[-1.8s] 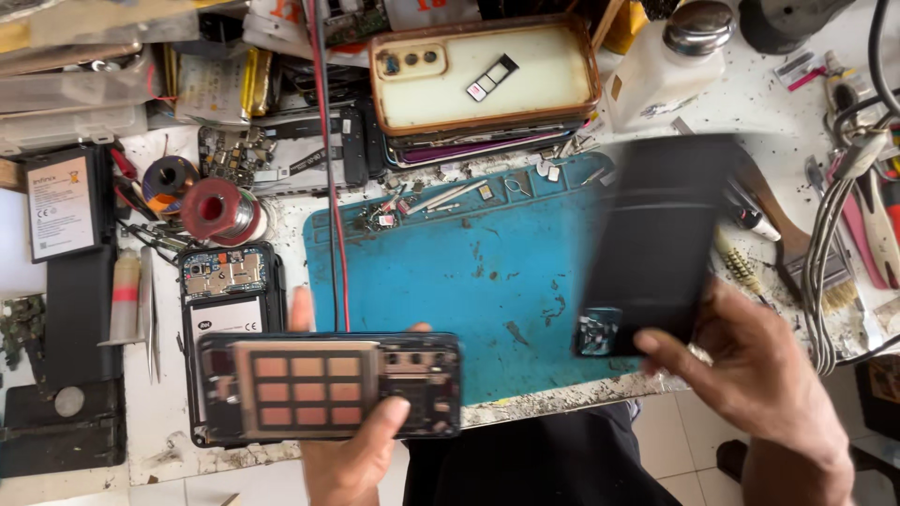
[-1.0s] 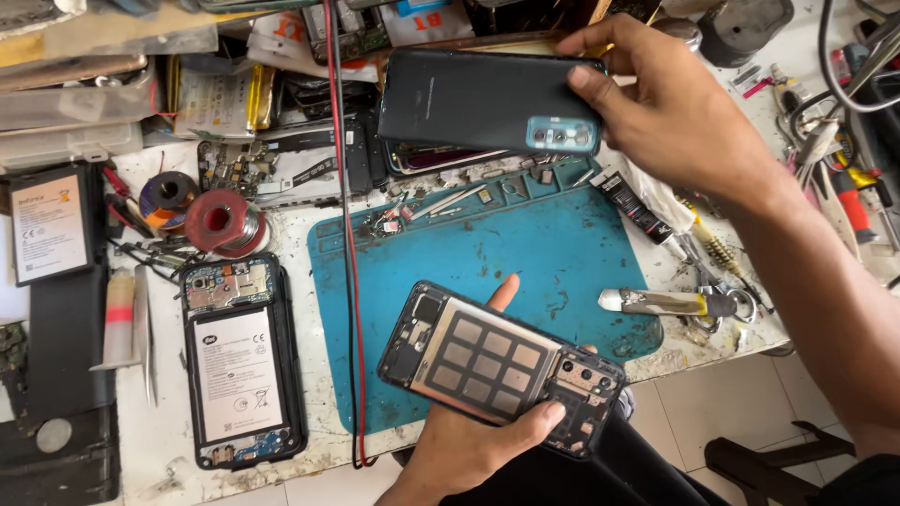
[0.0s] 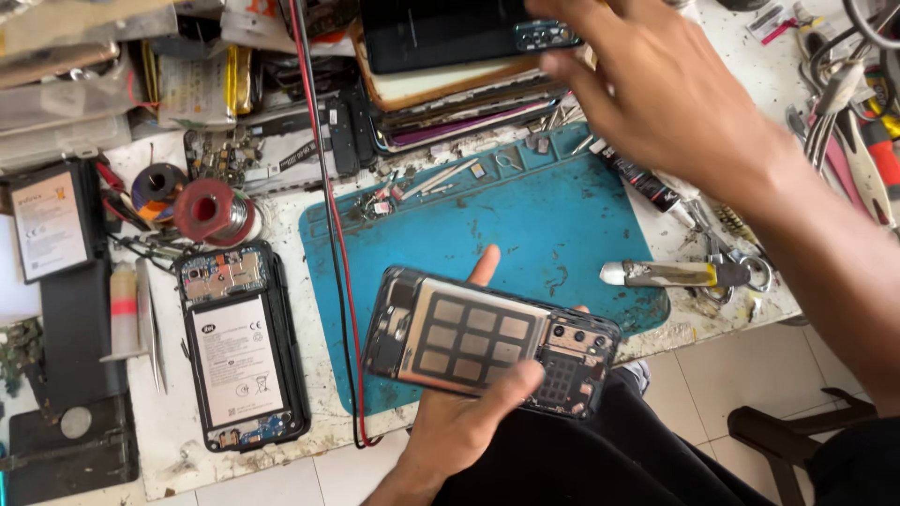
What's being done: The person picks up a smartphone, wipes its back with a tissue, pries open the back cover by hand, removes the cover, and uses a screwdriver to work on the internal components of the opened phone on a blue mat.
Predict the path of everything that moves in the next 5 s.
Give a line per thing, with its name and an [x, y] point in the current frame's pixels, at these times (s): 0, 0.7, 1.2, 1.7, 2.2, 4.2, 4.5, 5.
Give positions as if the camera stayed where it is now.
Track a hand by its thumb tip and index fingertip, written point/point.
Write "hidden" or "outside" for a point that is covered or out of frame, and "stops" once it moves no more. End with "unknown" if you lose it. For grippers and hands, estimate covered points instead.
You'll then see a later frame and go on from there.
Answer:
opened smartphone with grid-patterned battery: [491, 343] [526, 315] [486, 335] [471, 299] [501, 308] [500, 292] stops
metal pry blade with yellow-taped handle: [672, 274] [672, 274] [672, 274] [687, 253] [705, 198] stops
left hand: [538, 361]/[486, 251] [450, 359]/[492, 329] [478, 370]/[475, 334] [472, 337]/[478, 313] [519, 352]/[506, 316] unknown
right hand: [556, 64]/[543, 11] [602, 265]/[646, 170] [550, 299]/[541, 252] [666, 269]/[671, 244] [565, 353]/[549, 243] [632, 373]/[632, 337] [758, 281]/[753, 242] [769, 250]/[767, 213]

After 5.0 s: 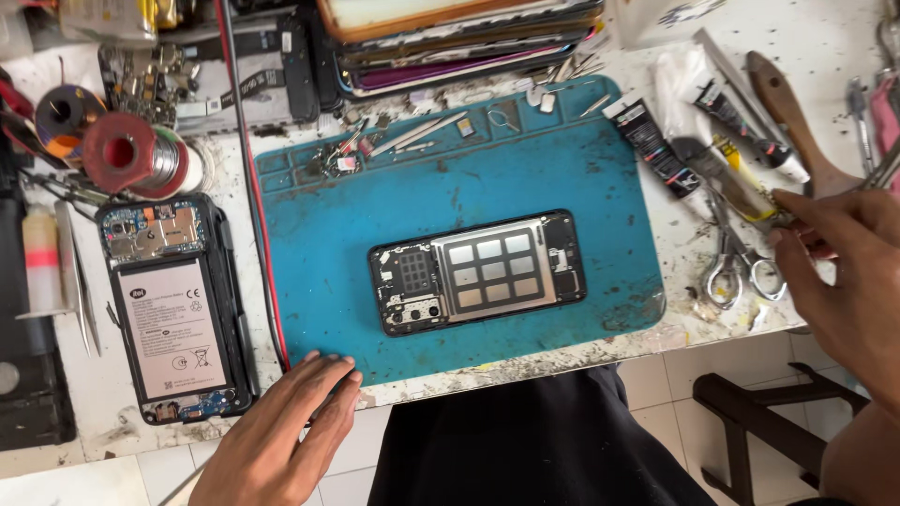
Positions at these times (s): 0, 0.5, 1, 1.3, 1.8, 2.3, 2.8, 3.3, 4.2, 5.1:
yellow precision screwdriver: [734, 159] [766, 184] [727, 196] [662, 216] [637, 187] [628, 191] [559, 247] [508, 185] [581, 217] [560, 203]
left hand: [347, 415]/[352, 377] [339, 423]/[355, 377] [387, 400]/[371, 370] [483, 355]/[464, 291] [556, 386]/[542, 311] [555, 378]/[545, 314] [557, 359]/[547, 293] [571, 342]/[547, 286] [583, 284]/[558, 237] [573, 383]/[541, 293]
right hand: [781, 244]/[789, 202] [790, 240]/[808, 205] [802, 292]/[812, 268] [665, 249]/[726, 203] [629, 264]/[661, 230] [626, 266]/[645, 240] [632, 364]/[642, 337] [683, 311]/[666, 292] [649, 287]/[687, 236] [685, 306]/[682, 282]

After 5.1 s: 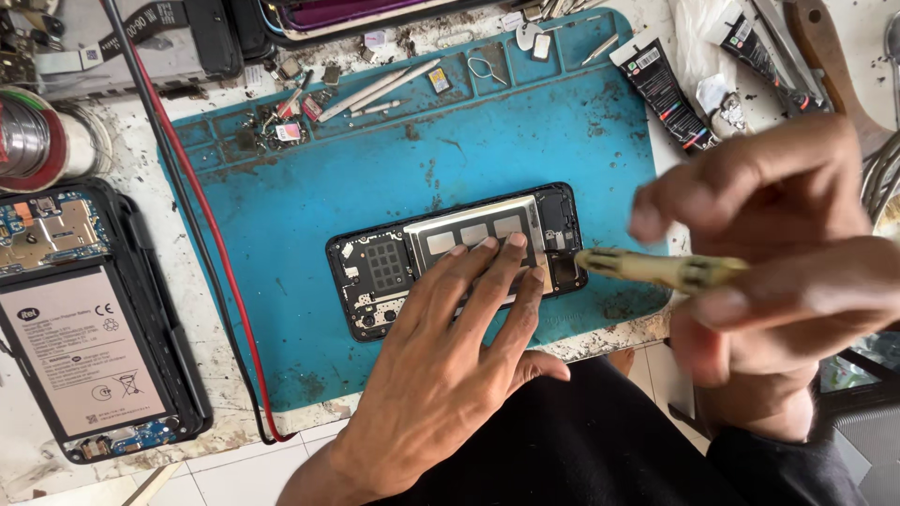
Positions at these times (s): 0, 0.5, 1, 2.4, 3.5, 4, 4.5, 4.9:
yellow precision screwdriver: [658, 268] [646, 261] [665, 265] [704, 222] [723, 220] [656, 294] [694, 283] [661, 269]
left hand: [570, 370]/[534, 275] [546, 315]/[534, 272] [531, 313]/[546, 275] [539, 299]/[519, 265] [265, 246]/[257, 239] [273, 227]/[262, 209] [272, 233]/[264, 169] [249, 238]/[241, 166]
right hand: [715, 303]/[714, 276] [718, 308]/[711, 260] [705, 298]/[719, 274] [644, 243]/[767, 170] [669, 226]/[871, 171] [692, 308]/[775, 276] [728, 317]/[711, 297] [749, 329]/[738, 315]

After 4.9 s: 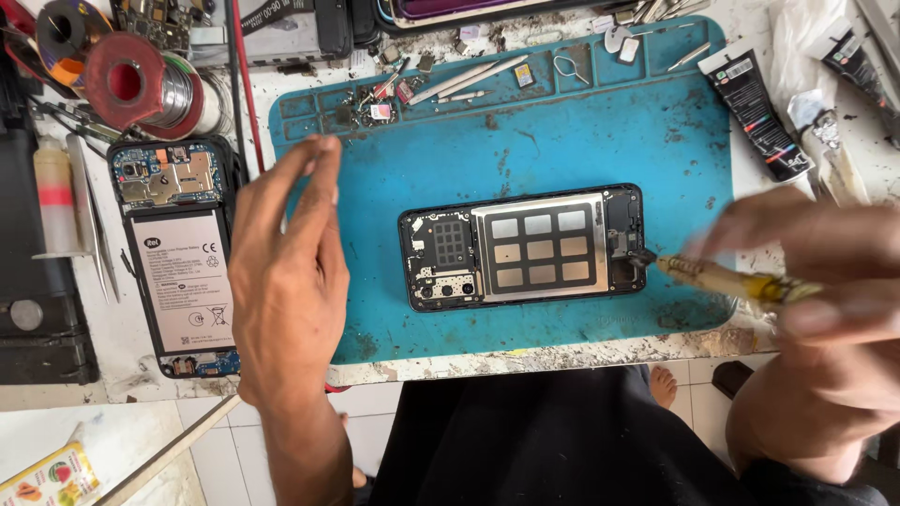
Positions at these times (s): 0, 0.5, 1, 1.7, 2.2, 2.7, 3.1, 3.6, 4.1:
yellow precision screwdriver: [731, 281] [745, 286] [737, 282] [758, 282] [761, 283] [770, 259] [852, 273] [835, 215] [805, 220]
left hand: [329, 207]/[334, 141] [357, 211]/[356, 148] [332, 220]/[343, 154] [579, 329]/[597, 276] [581, 321]/[612, 271] [618, 304]/[611, 264] [621, 293]/[614, 268] [603, 352]/[600, 319] [596, 356]/[599, 324]
right hand: [824, 353]/[813, 336] [805, 330]/[805, 322] [813, 321]/[786, 305] [804, 326]/[822, 298] [793, 362]/[834, 309] [782, 278]/[873, 245] [851, 278]/outside [764, 214]/outside [716, 227]/[852, 174]

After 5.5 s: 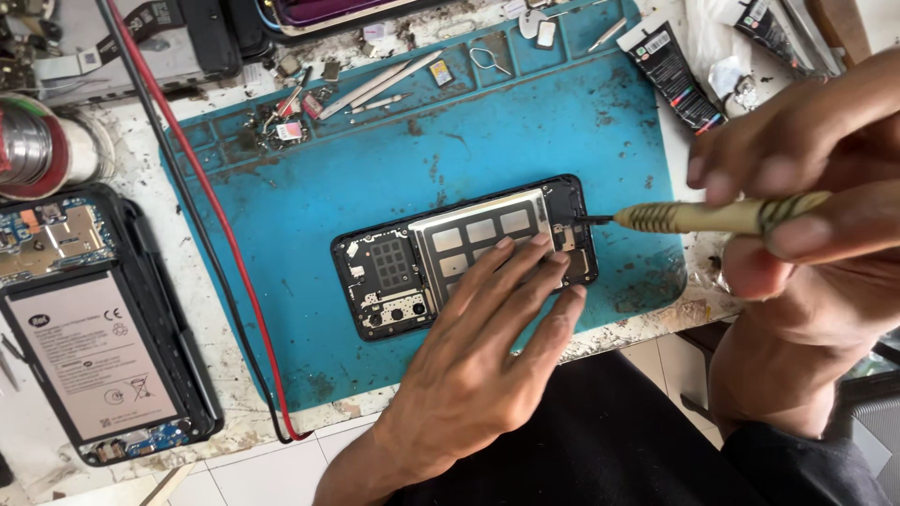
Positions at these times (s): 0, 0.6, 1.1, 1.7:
yellow precision screwdriver: [710, 218] [707, 226] [698, 219] [691, 216]
left hand: [568, 329]/[577, 291] [564, 318]/[556, 288] [548, 318]/[557, 288] [551, 315]/[554, 282]
right hand: [764, 260]/[759, 236] [765, 282]/[752, 270] [753, 248]/[767, 240] [684, 246]/[763, 181]

